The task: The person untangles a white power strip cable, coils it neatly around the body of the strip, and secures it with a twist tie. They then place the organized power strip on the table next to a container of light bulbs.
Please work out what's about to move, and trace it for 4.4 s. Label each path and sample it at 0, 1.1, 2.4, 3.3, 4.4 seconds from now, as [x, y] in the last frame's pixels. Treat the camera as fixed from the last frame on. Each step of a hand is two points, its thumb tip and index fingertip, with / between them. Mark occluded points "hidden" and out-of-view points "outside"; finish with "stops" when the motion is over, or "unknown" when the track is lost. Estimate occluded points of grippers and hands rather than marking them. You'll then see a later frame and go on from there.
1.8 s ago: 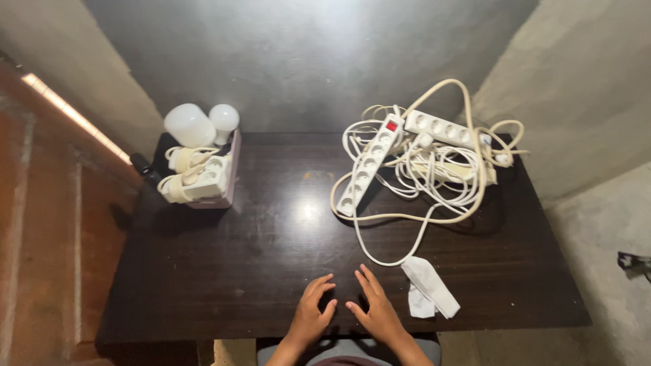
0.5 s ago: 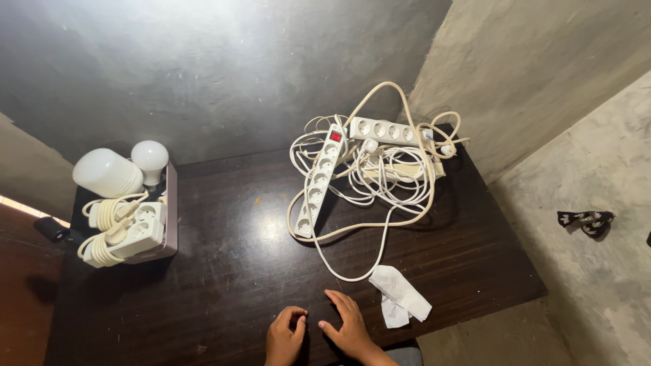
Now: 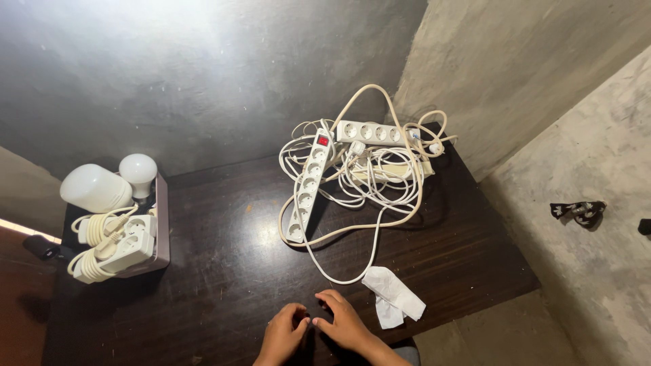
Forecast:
white six-socket power strip with red switch and cord: [308, 186] [308, 186] [308, 202] [297, 293] [249, 335]
left hand: [306, 319]/[302, 310] [305, 311]/[303, 296] [282, 293]/[284, 282] [283, 276]/[275, 249] [268, 348]/[261, 309]
right hand: [314, 322]/[315, 296] [308, 266]/[294, 246] [315, 243]/[323, 223] [319, 329]/[304, 307] [315, 327]/[311, 317]

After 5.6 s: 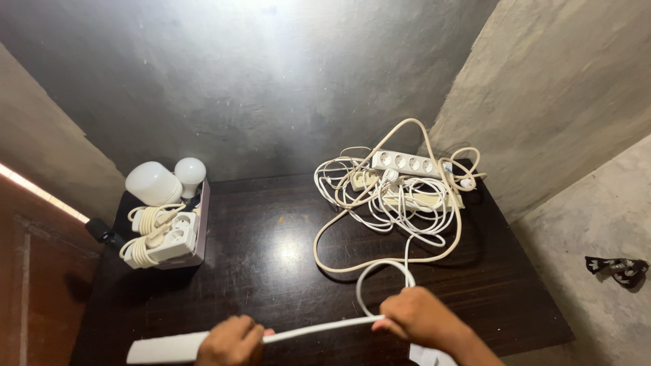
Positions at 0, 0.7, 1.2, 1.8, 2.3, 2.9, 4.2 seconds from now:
white six-socket power strip with red switch and cord: [191, 348] [188, 338] [187, 353] [161, 354] [156, 358] stops
left hand: [271, 333]/[259, 334] [285, 326]/[289, 316] [330, 323]/[318, 328] [300, 337]/[272, 341] [301, 337]/[275, 340] [313, 316]/[308, 279] [258, 325]/[257, 320]
right hand: [374, 329]/[394, 320] [370, 289]/[388, 294] [342, 321]/[360, 314] [373, 314]/[387, 310] [387, 308]/[391, 304] [370, 316]/[387, 312] [433, 273]/[437, 275]

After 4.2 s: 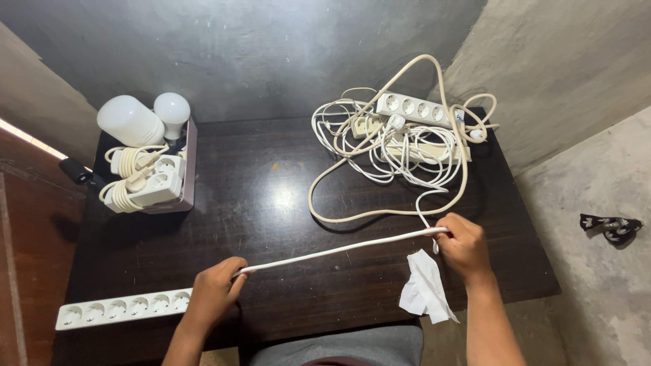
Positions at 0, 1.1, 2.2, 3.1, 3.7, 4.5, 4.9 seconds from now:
white six-socket power strip with red switch and cord: [137, 307] [188, 288] [175, 290] [172, 287] [196, 296] [192, 290] [202, 293]
left hand: [248, 272]/[247, 267] [306, 263]/[298, 271] [238, 277]/[239, 295] [271, 265]/[272, 278] [325, 292]/[314, 291] [267, 290]/[263, 300] [292, 305]/[293, 306]
right hand: [432, 227]/[435, 230] [318, 279]/[320, 274] [353, 250]/[356, 252] [350, 279]/[359, 271] [324, 298]/[335, 286] [352, 229]/[347, 221] [361, 198]/[358, 189]

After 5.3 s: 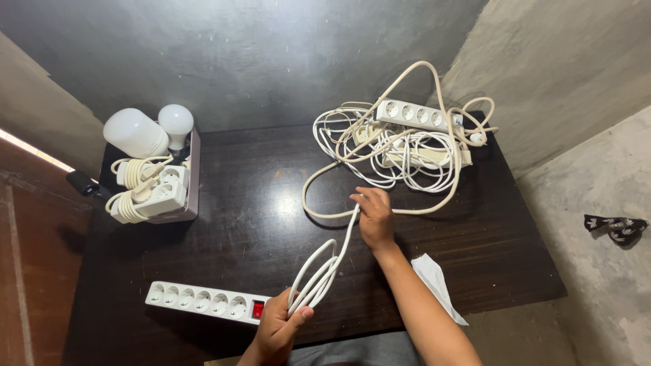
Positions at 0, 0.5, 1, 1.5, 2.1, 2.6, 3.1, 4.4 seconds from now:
white six-socket power strip with red switch and cord: [212, 302] [222, 288] [229, 281] [219, 280] [216, 285] [264, 288] [269, 289] [361, 289]
left hand: [308, 309]/[309, 310] [346, 299]/[342, 294] [352, 284]/[356, 278] [338, 297]/[341, 288] [272, 294]/[260, 254] [315, 285]/[304, 255] [277, 300]/[273, 271] [375, 329]/[359, 257]
right hand: [363, 205]/[353, 196] [335, 245]/[335, 245] [344, 254]/[331, 257] [370, 271]/[375, 252] [306, 306]/[302, 278] [363, 273]/[347, 255] [347, 295]/[344, 281] [379, 263]/[353, 255]

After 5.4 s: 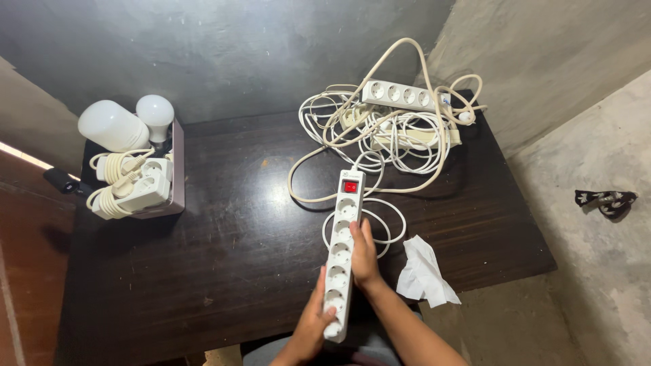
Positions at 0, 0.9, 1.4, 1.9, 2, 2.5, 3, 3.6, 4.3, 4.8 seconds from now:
white six-socket power strip with red switch and cord: [342, 252] [330, 260] [328, 254] [323, 249] [323, 251] [330, 261] [330, 247] [345, 234] [336, 275] [333, 260]
left hand: [337, 305]/[324, 267] [314, 274]/[322, 255] [316, 275]/[320, 251] [296, 262]/[311, 244] [300, 266]/[311, 248] [306, 276]/[319, 257] [324, 277]/[318, 249] [372, 354]/[370, 293] [331, 241]/[326, 204] [303, 230]/[305, 223]
right hand: [353, 221]/[345, 216] [324, 215]/[329, 186] [353, 219]/[355, 201] [324, 360]/[295, 313] [326, 343]/[299, 297] [348, 228]/[345, 196] [329, 255]/[337, 235] [360, 237]/[336, 236] [350, 268]/[326, 267] [342, 268]/[336, 248]

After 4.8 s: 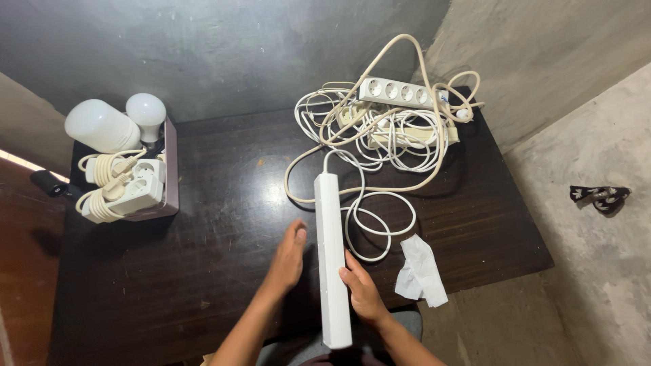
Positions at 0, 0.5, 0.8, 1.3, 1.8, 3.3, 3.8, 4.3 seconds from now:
white six-socket power strip with red switch and cord: [332, 260] [318, 252] [310, 251] [313, 252] [313, 256] [313, 253] [319, 263] [318, 263]
left hand: [301, 230]/[303, 221] [303, 248]/[324, 246] [295, 244]/[324, 239] [297, 250]/[325, 244] [302, 261]/[318, 246] [303, 259]/[318, 245] [310, 275]/[323, 256] [311, 277]/[322, 256]
right hand: [341, 268]/[335, 247] [321, 286]/[331, 244] [318, 296]/[324, 255] [326, 309]/[335, 270] [332, 314]/[331, 281] [327, 337]/[338, 278] [327, 325]/[341, 297] [328, 322]/[341, 298]

